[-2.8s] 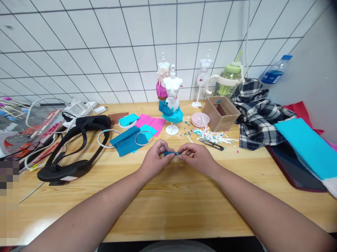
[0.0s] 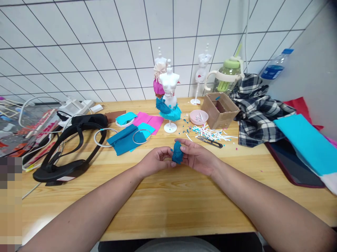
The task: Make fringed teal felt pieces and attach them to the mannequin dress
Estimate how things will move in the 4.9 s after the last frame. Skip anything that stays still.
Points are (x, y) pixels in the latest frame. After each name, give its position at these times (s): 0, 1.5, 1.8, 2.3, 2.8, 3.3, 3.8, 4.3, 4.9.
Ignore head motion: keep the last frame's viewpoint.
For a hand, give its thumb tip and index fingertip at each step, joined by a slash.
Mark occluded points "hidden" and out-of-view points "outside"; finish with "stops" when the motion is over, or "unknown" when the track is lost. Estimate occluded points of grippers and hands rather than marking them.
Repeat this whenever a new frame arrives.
small fringed teal felt piece: (177, 153) (179, 162) (180, 157) (177, 157) (171, 152) (176, 144) (176, 126) (174, 106) (182, 110)
white mini mannequin with teal skirt: (170, 100) (170, 100) (170, 100) (170, 100) (170, 100) (170, 100) (169, 106) (179, 97) (185, 98)
left hand: (177, 166)/(175, 160) (175, 161)/(175, 160) (176, 161)/(174, 145) (175, 157)/(171, 142) (175, 158)/(170, 141) (162, 137)/(159, 129) (171, 127)/(171, 127) (177, 127)/(173, 132) (181, 129)/(176, 135)
right hand: (180, 148)/(176, 140) (176, 152)/(177, 148) (179, 147)/(178, 144) (177, 153)/(174, 149) (177, 155)/(176, 153) (182, 146)/(182, 143) (184, 122)/(181, 122) (182, 105)/(179, 107) (189, 106)/(189, 108)

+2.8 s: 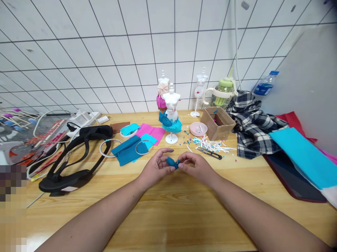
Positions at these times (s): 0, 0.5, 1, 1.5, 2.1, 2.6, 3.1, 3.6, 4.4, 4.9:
small fringed teal felt piece: (173, 163) (177, 155) (178, 138) (176, 120) (183, 123) (185, 122) (185, 121) (185, 120) (187, 123) (188, 124)
white mini mannequin with teal skirt: (172, 115) (172, 115) (171, 119) (180, 112) (185, 113) (187, 112) (184, 112) (186, 111) (188, 113) (185, 112)
left hand: (176, 169)/(172, 152) (165, 148)/(162, 140) (173, 138)/(173, 138) (178, 138)/(175, 143) (182, 140)/(178, 146) (183, 141)/(180, 146) (184, 140)/(181, 145) stops
right hand: (178, 166)/(178, 164) (183, 157)/(183, 155) (185, 135)/(182, 135) (183, 120)/(181, 121) (190, 120)/(189, 121) (191, 117)/(192, 119) (191, 116)/(190, 118) (191, 115)/(190, 117) (191, 119)/(192, 114) (192, 118)/(195, 117)

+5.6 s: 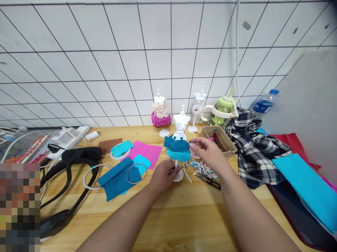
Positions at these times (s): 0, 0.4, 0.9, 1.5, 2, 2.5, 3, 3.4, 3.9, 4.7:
white mini mannequin with teal skirt: (180, 137) (181, 137) (178, 136) (180, 137) (181, 137) (175, 135) (176, 134) (178, 135) (182, 136) (186, 138)
left hand: (180, 167)/(175, 174) (179, 166)/(175, 174) (177, 164)/(173, 171) (175, 162)/(171, 168) (176, 163)/(171, 169) (176, 162)/(173, 169) (176, 162)/(173, 169) (177, 163)/(174, 169) (177, 162)/(175, 170) (171, 158)/(172, 164)
right hand: (189, 144)/(189, 142) (189, 145)/(193, 139) (192, 143)/(192, 137) (187, 146)/(190, 140) (187, 147)/(190, 139) (187, 145)/(187, 142) (190, 146)/(187, 140) (192, 141)/(189, 145) (197, 141)/(200, 136) (184, 155)/(179, 142)

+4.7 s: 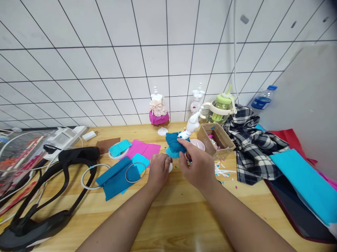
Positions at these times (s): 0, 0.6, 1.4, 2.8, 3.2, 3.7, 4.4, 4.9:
white mini mannequin with teal skirt: (185, 136) (186, 138) (163, 130) (169, 140) stops
black thread snips: (201, 174) (201, 174) (201, 174) (209, 179) (209, 180) (215, 182) (202, 189) (186, 190)
dark teal felt sheet: (117, 178) (117, 178) (117, 178) (117, 178) (117, 178) (122, 178) (125, 181) (168, 202)
left hand: (170, 157)/(171, 163) (170, 157)/(171, 160) (169, 156)/(170, 159) (168, 159)/(169, 158) (169, 159)/(170, 153) (116, 172)/(114, 169) (133, 171)/(134, 165) (166, 198)/(170, 186)
right hand: (182, 153)/(177, 140) (176, 161)/(169, 150) (196, 144)/(194, 135) (213, 183)/(208, 179) (207, 181)/(205, 180) (209, 180)/(211, 180) (195, 187)/(191, 187) (174, 195)/(179, 172)

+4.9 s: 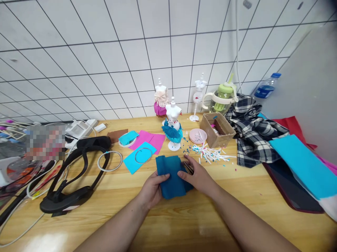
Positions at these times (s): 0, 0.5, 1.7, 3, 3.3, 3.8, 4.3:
black thread snips: (188, 168) (201, 161) (180, 180) (180, 179) (178, 179) (177, 176) (176, 175)
dark teal felt sheet: (173, 176) (176, 180) (166, 163) stops
left hand: (171, 175)/(174, 167) (173, 185)/(179, 178) (168, 173)/(166, 168) (169, 172)/(167, 165) (169, 173)/(169, 166) stops
right hand: (178, 173)/(182, 156) (189, 166)/(189, 162) (179, 174)/(180, 185) (179, 174)/(180, 185) stops

